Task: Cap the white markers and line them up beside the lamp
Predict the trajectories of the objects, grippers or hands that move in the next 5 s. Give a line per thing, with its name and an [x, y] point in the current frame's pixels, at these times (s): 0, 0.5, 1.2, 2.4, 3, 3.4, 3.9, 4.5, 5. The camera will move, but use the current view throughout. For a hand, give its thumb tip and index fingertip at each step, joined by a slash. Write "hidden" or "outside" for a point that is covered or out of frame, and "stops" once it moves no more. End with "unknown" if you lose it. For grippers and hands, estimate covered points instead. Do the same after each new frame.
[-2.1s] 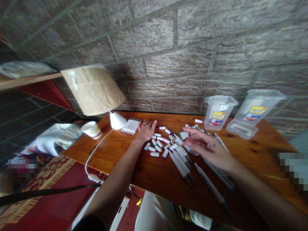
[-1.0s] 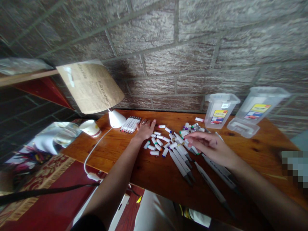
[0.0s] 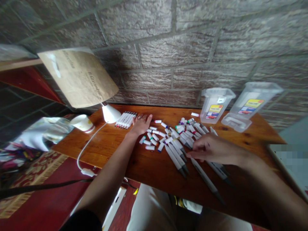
white marker with grey ends: [206, 178] [207, 180] [197, 178] [206, 172] [206, 170] [204, 166] [225, 130] [194, 122] [175, 134]
left hand: [151, 116]/[149, 116] [151, 116]/[150, 116] [152, 116]/[151, 116] [149, 116]/[137, 115] [147, 115]/[135, 114] [150, 115]/[143, 111] [147, 108]/[149, 109] [170, 121]/[170, 121] [176, 129]/[177, 123]
right hand: [187, 156]/[201, 162] [192, 170]/[210, 175] [188, 171]/[203, 176] [196, 162]/[199, 163] [196, 157]/[201, 161] [197, 152]/[199, 157] [215, 118]/[208, 130] [194, 128]/[188, 118] [178, 140]/[170, 134]

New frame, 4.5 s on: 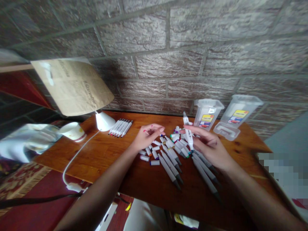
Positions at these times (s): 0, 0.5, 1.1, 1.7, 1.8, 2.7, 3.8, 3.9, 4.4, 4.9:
white marker with grey ends: [188, 133] [170, 144] [140, 127] [133, 126] [132, 126] [129, 127] hidden hidden hidden [129, 130]
left hand: [165, 130]/[165, 130] [170, 138]/[172, 132] [144, 122]/[143, 122] [146, 129]/[141, 124] [149, 129]/[141, 124] [147, 124]/[142, 126] [148, 125]/[139, 123] [148, 125]/[139, 123] [146, 125]/[137, 123] [148, 125]/[143, 123]
right hand: [188, 138]/[182, 128] [173, 150]/[165, 143] [176, 151]/[168, 141] [176, 149]/[169, 141] [177, 149]/[169, 141] [177, 149]/[169, 143] [177, 148]/[170, 145] stops

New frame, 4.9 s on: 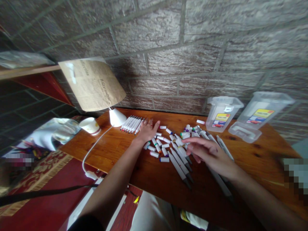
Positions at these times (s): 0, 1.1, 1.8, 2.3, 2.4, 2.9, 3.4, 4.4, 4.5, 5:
white marker with grey ends: hidden hidden [189, 145] [187, 146] [187, 146] [186, 146] [186, 144] [185, 130] [185, 128] [178, 133]
left hand: [158, 122]/[153, 120] [158, 123]/[153, 121] [164, 124]/[161, 131] [166, 126]/[163, 131] [166, 126]/[163, 131] [167, 127]/[165, 131] [168, 128]/[166, 132] [172, 129]/[168, 133] [171, 127]/[169, 131] [174, 134]/[180, 129]
right hand: [189, 146]/[182, 143] [184, 154]/[182, 151] [193, 148]/[188, 145] [191, 148]/[191, 150] [191, 150]/[190, 151] [190, 152]/[190, 153] [192, 148]/[188, 148] [197, 137]/[193, 134] [198, 137]/[194, 134] [192, 143]/[187, 138]

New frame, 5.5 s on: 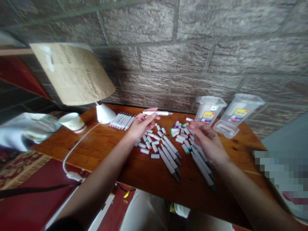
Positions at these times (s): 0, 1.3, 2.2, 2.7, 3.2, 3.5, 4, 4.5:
white marker with grey ends: [158, 113] [150, 110] [143, 121] [140, 122] [137, 123] [135, 123] stops
left hand: [157, 115]/[159, 110] [148, 110]/[152, 109] [143, 122]/[144, 120] [150, 119]/[152, 118] [150, 118]/[150, 122] [152, 119]/[152, 124] [151, 120]/[147, 121] [152, 121]/[147, 122]
right hand: [190, 126]/[190, 124] [187, 129]/[184, 130] [181, 133]/[179, 135] [180, 135]/[178, 136] stops

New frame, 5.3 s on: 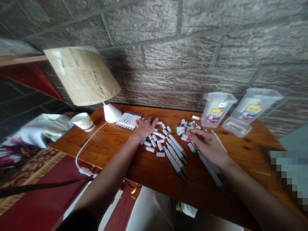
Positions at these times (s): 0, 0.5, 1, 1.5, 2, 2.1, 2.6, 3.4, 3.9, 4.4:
white marker with grey ends: [178, 145] [178, 145] [178, 145] [178, 145] [178, 141] [178, 141] [179, 133] [179, 135] [153, 111] [147, 123]
left hand: [157, 119]/[153, 119] [158, 120]/[155, 119] [158, 120]/[153, 118] [158, 120]/[154, 119] [158, 120]/[153, 119] [158, 120]/[153, 119] [160, 118]/[158, 116] [177, 137]/[179, 134] [152, 114]/[151, 114] [148, 123]/[145, 123]
right hand: [186, 133]/[185, 137] [186, 133]/[185, 138] [190, 130]/[188, 136] [184, 145]/[183, 147] [184, 147]/[182, 147] [183, 146]/[183, 147] [186, 136]/[183, 134] [186, 137]/[182, 138] [193, 126]/[186, 133] [191, 130]/[184, 134]

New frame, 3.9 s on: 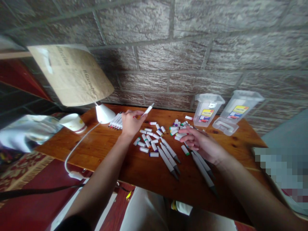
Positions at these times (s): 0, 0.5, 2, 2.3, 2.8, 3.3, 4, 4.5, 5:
white marker with grey ends: [147, 112] [142, 124] [136, 123] [135, 123] [136, 123] [136, 122] hidden hidden hidden
left hand: [146, 114]/[145, 115] [142, 124]/[140, 123] [154, 122]/[147, 124] [154, 122]/[147, 125] [154, 122]/[148, 125] [152, 121]/[146, 121] [152, 121]/[142, 118] stops
right hand: [185, 127]/[179, 133] [183, 130]/[178, 134] stops

